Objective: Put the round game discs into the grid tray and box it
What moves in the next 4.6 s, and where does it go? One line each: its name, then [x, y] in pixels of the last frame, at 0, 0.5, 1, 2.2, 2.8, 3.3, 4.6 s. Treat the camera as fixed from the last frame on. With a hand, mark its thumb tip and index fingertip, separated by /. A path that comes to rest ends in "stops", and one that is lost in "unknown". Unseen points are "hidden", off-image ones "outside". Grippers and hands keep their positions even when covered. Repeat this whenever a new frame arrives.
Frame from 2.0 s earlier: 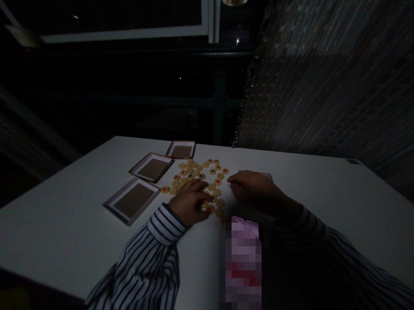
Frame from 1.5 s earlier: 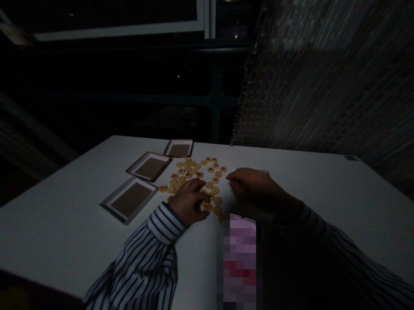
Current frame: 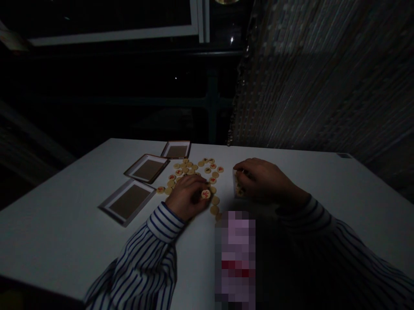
round wooden disc with red character: [206, 195] [212, 193] [222, 181] [230, 186] [230, 184] [230, 182] [229, 181]
left hand: [206, 199]/[209, 191] [211, 198]/[214, 189] [221, 185]/[222, 177] [228, 189]/[231, 181] [228, 189]/[228, 177] [232, 186]/[227, 181] [228, 182]/[227, 179]
right hand: [239, 173]/[234, 170] [244, 170]/[239, 166] [248, 167]/[241, 164] [236, 181]/[230, 174] [237, 182]/[230, 175] [236, 181]/[231, 176] [234, 181]/[228, 178]

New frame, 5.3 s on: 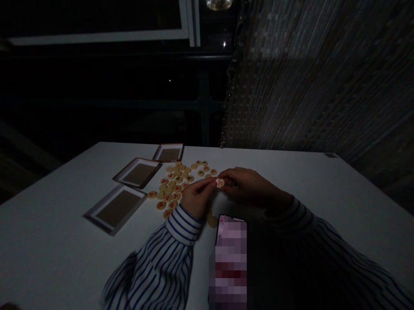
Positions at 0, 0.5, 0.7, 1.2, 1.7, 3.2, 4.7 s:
round wooden disc with red character: [220, 183] [220, 183] [223, 181] [232, 176] [235, 186] hidden hidden
left hand: [218, 182]/[219, 179] [218, 183]/[218, 179] [218, 183]/[217, 179] [221, 193]/[223, 188] [219, 193]/[222, 189] [219, 193]/[221, 189] [201, 179]/[202, 176]
right hand: [222, 188]/[217, 180] [222, 188]/[217, 181] [225, 185]/[220, 177] [233, 180]/[231, 174] [237, 189]/[240, 188] [238, 194]/[238, 196] [241, 171]/[236, 168]

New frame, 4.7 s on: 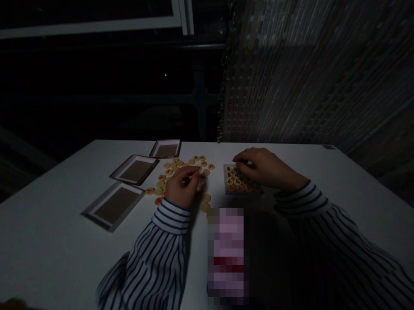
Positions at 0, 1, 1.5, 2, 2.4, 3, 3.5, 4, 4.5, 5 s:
round wooden disc with red character: [181, 196] [181, 196] [181, 196] [181, 196] [189, 200] [189, 200] [189, 202] [190, 197] [191, 192] [192, 192]
left hand: [198, 173]/[199, 170] [173, 164]/[173, 164] [175, 179]/[175, 183] [191, 201]/[189, 194] [191, 203]/[190, 196] [192, 206]/[190, 198] [192, 207]/[190, 198] [192, 202]/[192, 193] [192, 197]/[193, 188] [194, 195]/[195, 187]
right hand: [239, 164]/[233, 162] [234, 161]/[228, 158] [213, 172]/[209, 168] [207, 185]/[204, 182] [209, 184]/[205, 181] [209, 184]/[205, 181] [209, 184]/[205, 181] [210, 183]/[205, 181] [213, 179]/[208, 175] [223, 166]/[218, 160]

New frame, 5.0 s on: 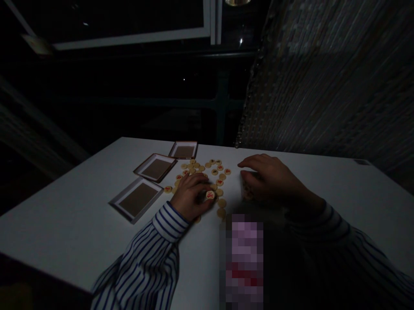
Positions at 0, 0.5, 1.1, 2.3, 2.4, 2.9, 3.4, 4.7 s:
round wooden disc with red character: [210, 195] [223, 191] [243, 183] [240, 185] [239, 184] [238, 182] [237, 180] [242, 186]
left hand: [211, 199]/[212, 191] [223, 196]/[224, 187] [242, 188]/[244, 179] [239, 191]/[236, 178] [239, 189]/[234, 177] stops
right hand: [244, 173]/[238, 166] [254, 167]/[246, 162] [259, 167]/[254, 170] [247, 182]/[243, 182] [247, 181]/[243, 181] [246, 179]/[239, 176] [245, 179]/[237, 175] [245, 180]/[239, 180]

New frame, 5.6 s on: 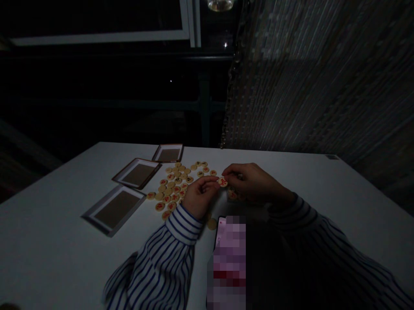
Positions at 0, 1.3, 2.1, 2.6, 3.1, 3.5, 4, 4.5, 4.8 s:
round wooden disc with red character: [223, 182] [222, 183] [220, 181] [228, 174] [232, 178] [233, 182] [233, 185] stops
left hand: [222, 185]/[219, 180] [222, 184]/[218, 181] [218, 182]/[216, 178] [222, 190]/[221, 184] [224, 199]/[227, 194] stops
right hand: [228, 179]/[222, 178] [228, 181]/[221, 179] [221, 185]/[216, 178] [229, 178]/[226, 170] [233, 180]/[231, 176] [233, 184]/[235, 183] [234, 186]/[234, 185] [237, 187]/[233, 186] [236, 187]/[235, 188]

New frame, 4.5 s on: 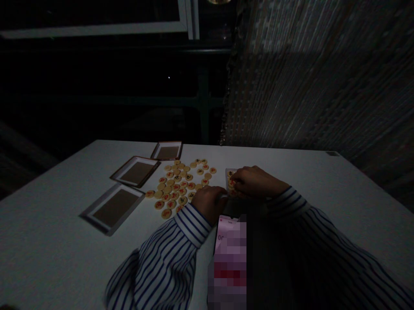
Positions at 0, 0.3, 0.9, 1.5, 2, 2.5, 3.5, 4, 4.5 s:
left hand: [224, 198]/[228, 194] [224, 198]/[227, 194] [224, 198]/[228, 194] [223, 198]/[227, 194] [221, 193]/[224, 189] [201, 175]/[201, 172] [162, 166]/[162, 165] [149, 170]/[151, 170] [152, 174]/[155, 175]
right hand: [237, 184]/[233, 183] [236, 185]/[235, 186] [236, 185]/[236, 187] [236, 185]/[236, 188] [239, 173]/[235, 171] [241, 163]/[235, 158] [236, 164]/[229, 158] [230, 169]/[224, 163] [233, 164]/[225, 159]

